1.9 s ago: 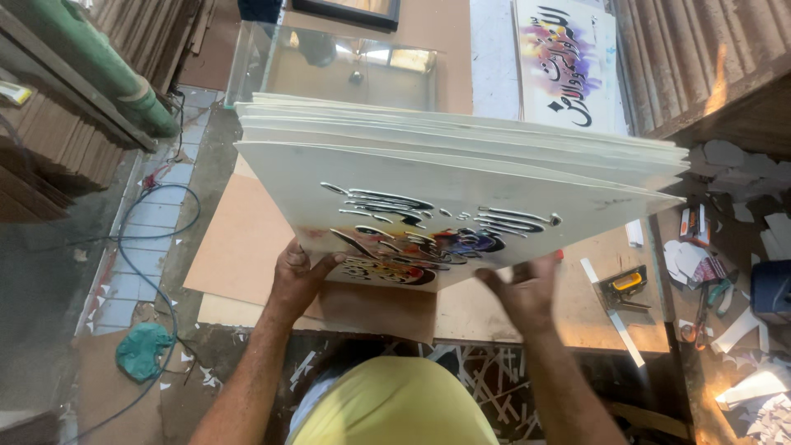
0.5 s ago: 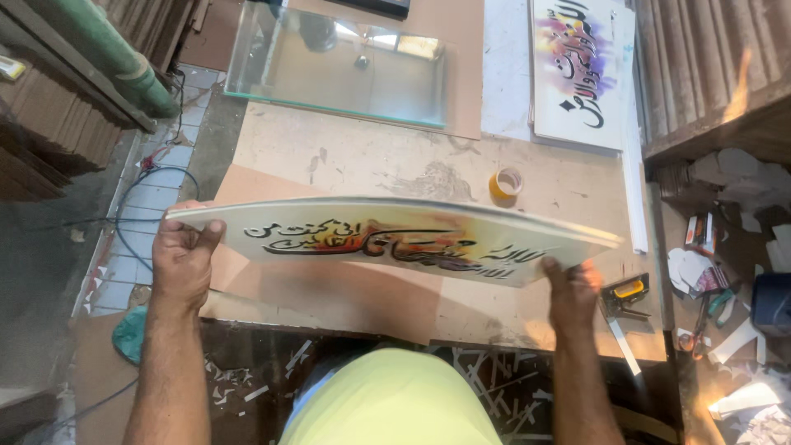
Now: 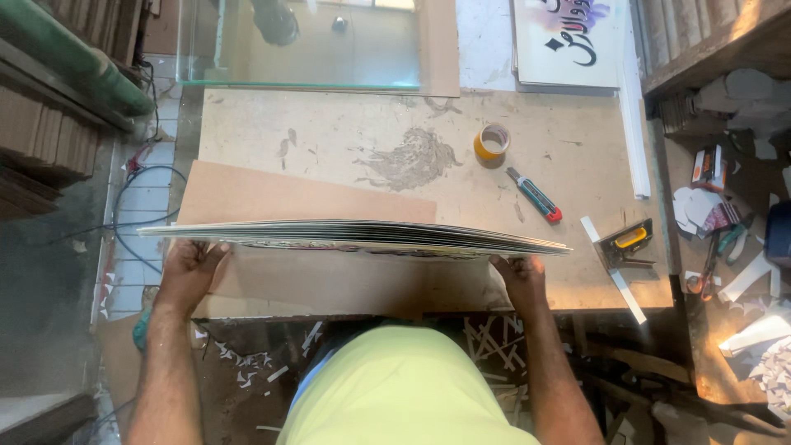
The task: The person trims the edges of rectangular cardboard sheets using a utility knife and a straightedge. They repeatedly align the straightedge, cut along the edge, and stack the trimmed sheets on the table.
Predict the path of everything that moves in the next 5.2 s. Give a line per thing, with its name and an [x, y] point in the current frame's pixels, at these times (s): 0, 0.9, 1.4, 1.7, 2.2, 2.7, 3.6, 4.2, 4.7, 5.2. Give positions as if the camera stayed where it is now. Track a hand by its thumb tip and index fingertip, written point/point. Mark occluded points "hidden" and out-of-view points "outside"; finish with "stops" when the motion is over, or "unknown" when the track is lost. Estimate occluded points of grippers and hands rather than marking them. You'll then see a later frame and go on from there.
stack of calligraphy prints: [356, 237] [345, 230] [343, 230] [340, 233] [330, 230] [325, 220] [340, 236] [353, 249] [353, 242] [353, 242]
brown template board: [309, 216] [309, 216] [299, 309] [298, 309] [425, 352] outside [350, 250] [344, 246] stops
left hand: [226, 241]/[222, 227] [229, 242]/[222, 229] [232, 242]/[228, 233] [232, 245]/[226, 237] [223, 250]/[218, 235] [221, 245]/[210, 231] [228, 271]/[216, 243] [237, 268]/[222, 246] [252, 297]/[221, 268] [248, 310]/[220, 282]
right hand: [493, 256]/[499, 254] [465, 246]/[473, 238] [430, 316]/[431, 326] [414, 326]/[422, 328] [550, 414]/[543, 409] outside [497, 302]/[501, 287] [480, 292]/[486, 277] [469, 299]/[483, 274] [470, 299]/[485, 275]

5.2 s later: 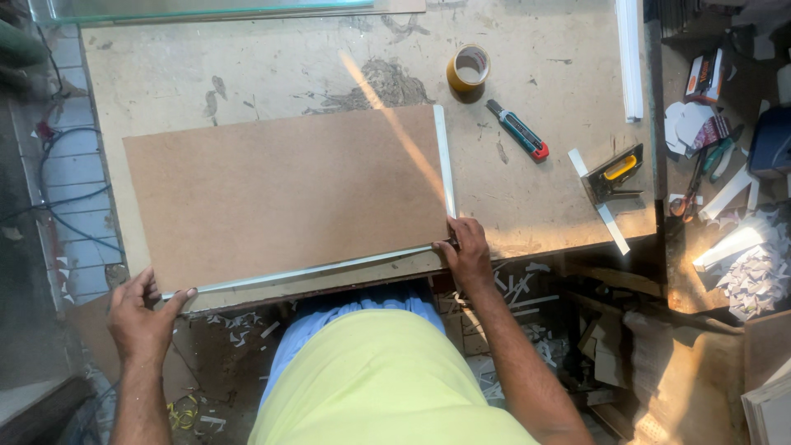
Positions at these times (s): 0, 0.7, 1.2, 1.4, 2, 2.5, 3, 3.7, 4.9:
left hand: [191, 295]/[149, 271] [194, 296]/[151, 273] [197, 296]/[155, 272] [190, 287]/[157, 270] [162, 168]/[143, 164] [153, 175]/[131, 170] [145, 181]/[126, 174] [176, 274]/[151, 261] [184, 297]/[160, 288]
right hand: [434, 246]/[448, 219] [433, 246]/[447, 217] [428, 249]/[444, 223] [427, 239]/[444, 233] [429, 240]/[446, 236] [433, 249]/[448, 220] stops

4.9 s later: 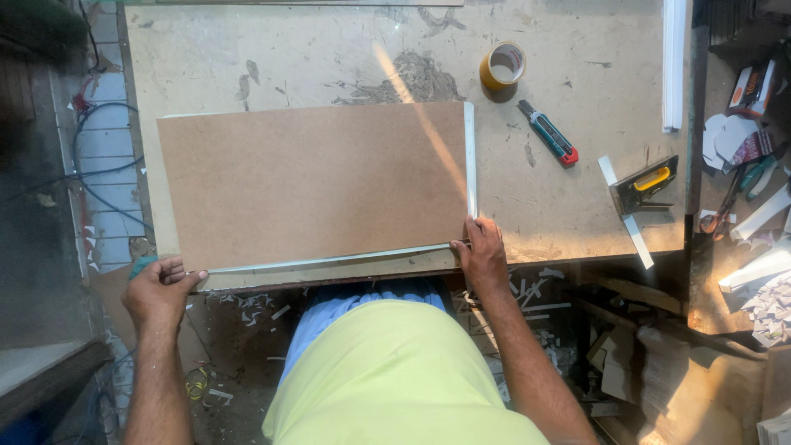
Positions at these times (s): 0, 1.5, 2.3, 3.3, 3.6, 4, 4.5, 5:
teal and red utility knife: [549, 133] [549, 133] [549, 133] [549, 133] [549, 133] [549, 133] [517, 173] [485, 147]
left hand: [201, 274]/[179, 264] [203, 199]/[166, 197] [193, 155]/[160, 152] [302, 222]/[287, 184] [446, 192]/[455, 130] [445, 206]/[447, 130] [443, 205]/[447, 129] [437, 182]/[445, 133]
right hand: [453, 245]/[469, 218] [439, 239]/[465, 237] [439, 238]/[470, 226] [442, 238]/[472, 222] [448, 238]/[474, 222] [526, 165]/[539, 166] [522, 165]/[509, 176] [476, 146]/[486, 132]

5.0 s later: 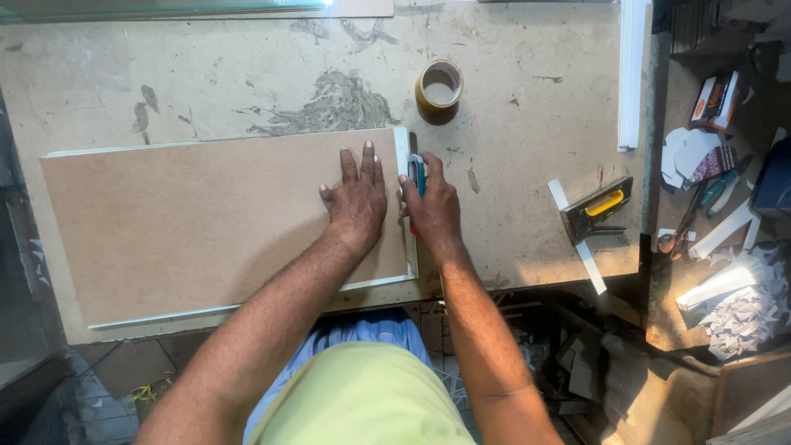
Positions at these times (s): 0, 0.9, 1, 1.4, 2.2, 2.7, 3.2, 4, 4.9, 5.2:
teal and red utility knife: [417, 177] [404, 179] [405, 201] [417, 305] [408, 173] [401, 159] [411, 273] [406, 176] [410, 268] [415, 322]
left hand: [366, 214]/[374, 159] [362, 214]/[374, 162] [363, 213]/[373, 161] [370, 245]/[371, 162] [365, 217]/[373, 161] [347, 211]/[373, 160] [363, 226]/[369, 159] [361, 218]/[371, 165] [355, 218]/[368, 163] [363, 242]/[367, 163]
right hand: [404, 178]/[419, 158] [397, 183]/[402, 157] [400, 205]/[403, 179] [412, 306]/[414, 277] [403, 178]/[411, 149] [395, 163]/[398, 134] [406, 273]/[409, 244] [402, 183]/[409, 153] [406, 269]/[410, 242] [410, 320]/[415, 292]

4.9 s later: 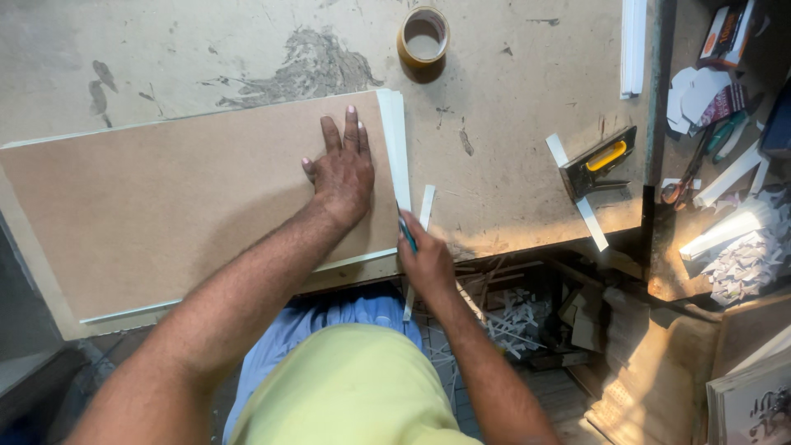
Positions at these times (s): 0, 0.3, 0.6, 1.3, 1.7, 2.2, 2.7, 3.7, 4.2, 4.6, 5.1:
teal and red utility knife: [408, 235] [416, 289] [425, 225] [389, 120] [410, 249] [421, 231] [388, 114] [418, 285] [388, 117] [388, 114] [423, 294]
left hand: [347, 184]/[358, 124] [357, 209]/[357, 124] [353, 189]/[358, 124] [349, 182]/[360, 127] [361, 208]/[357, 124] [364, 210]/[358, 125] [345, 176]/[358, 123] [360, 211]/[359, 120] [331, 172]/[359, 123] [341, 173]/[360, 123] [364, 210]/[360, 117]
right hand: [404, 236]/[407, 208] [410, 288]/[414, 259] [417, 228]/[421, 195] [385, 128]/[385, 101] [406, 249]/[407, 221] [417, 243]/[421, 212] [383, 122]/[385, 94] [416, 289]/[415, 258] [382, 121]/[384, 90] [383, 124]/[384, 94] [421, 298]/[423, 267]

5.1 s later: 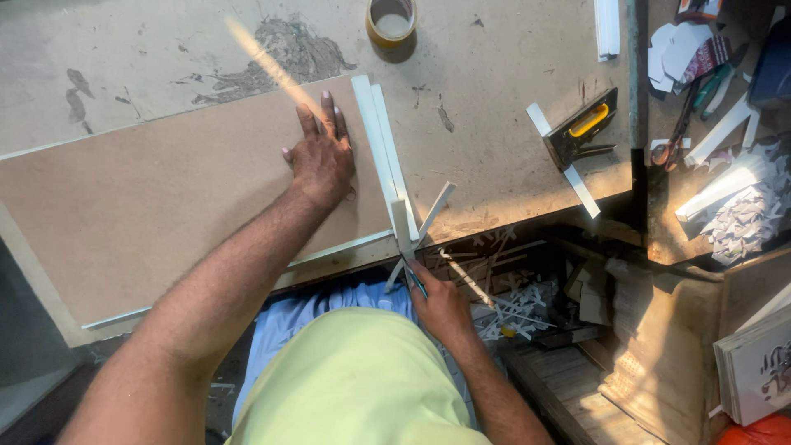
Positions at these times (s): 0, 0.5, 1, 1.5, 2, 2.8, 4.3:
teal and red utility knife: [415, 281] [473, 237] [370, 103] [366, 105] [430, 235] [456, 188] [423, 248]
white paper strip: [420, 235] [474, 230] hidden hidden hidden hidden hidden
white paper strip: [404, 235] [449, 239] [463, 236] stops
white paper strip: [378, 155] [431, 159] [446, 171] stops
white paper strip: [394, 158] [394, 158] [394, 158] [394, 158] [419, 160] [527, 147] [527, 147]
bunch of white paper strips: hidden hidden hidden hidden [406, 160] [480, 150] [478, 148]
left hand: [349, 202]/[336, 110] [347, 203]/[336, 111] [341, 185]/[336, 114] [328, 169]/[338, 114] [352, 202]/[343, 109] [350, 201]/[341, 107] [345, 198]/[336, 104]
right hand: [413, 285]/[413, 254] [460, 236]/[475, 211] [365, 112]/[368, 79] [360, 113]/[361, 83] [424, 233]/[429, 228] [449, 191]/[462, 164] [417, 257]/[420, 231]

